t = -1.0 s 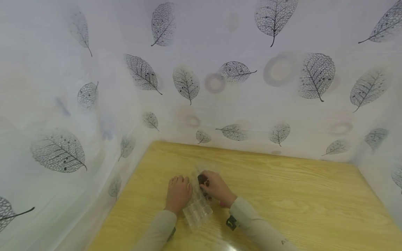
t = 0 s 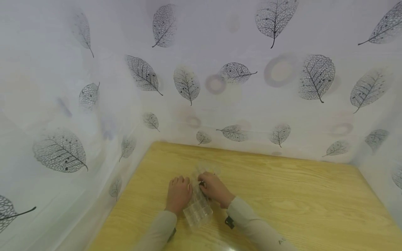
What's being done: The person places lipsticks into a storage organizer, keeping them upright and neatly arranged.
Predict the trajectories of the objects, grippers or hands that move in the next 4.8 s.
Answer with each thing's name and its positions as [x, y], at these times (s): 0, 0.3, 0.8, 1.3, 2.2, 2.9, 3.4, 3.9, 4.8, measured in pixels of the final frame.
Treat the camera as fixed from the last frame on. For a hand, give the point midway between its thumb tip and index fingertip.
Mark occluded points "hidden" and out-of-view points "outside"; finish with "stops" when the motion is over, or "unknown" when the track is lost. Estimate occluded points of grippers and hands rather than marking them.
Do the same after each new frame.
pink lipstick tube: hidden hidden [230, 205] [230, 205] [231, 205] [231, 205] [235, 197] [238, 188] [240, 188]
left hand: [189, 184] [189, 184] [189, 184] [189, 184] [189, 184] [189, 184] [189, 181] [214, 179] [233, 189]
right hand: [198, 185] [201, 183] [212, 183] [229, 191] [228, 205] [230, 207] [234, 200] [238, 191] [239, 189]

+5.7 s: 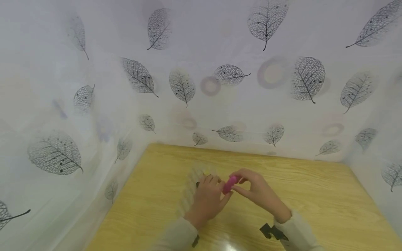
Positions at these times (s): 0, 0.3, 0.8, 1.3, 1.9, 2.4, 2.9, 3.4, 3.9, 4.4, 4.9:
pink lipstick tube: [230, 185] [229, 185] [231, 182] [233, 184] [232, 185] [227, 187] [211, 187] [197, 187] [195, 191] [195, 193] [195, 195]
left hand: [228, 192] [229, 192] [222, 193] [194, 183] [184, 185] [184, 188] stops
right hand: [231, 185] [227, 185] [229, 182] [231, 183] [231, 184] [226, 186] [208, 189] [194, 190] [193, 196] stops

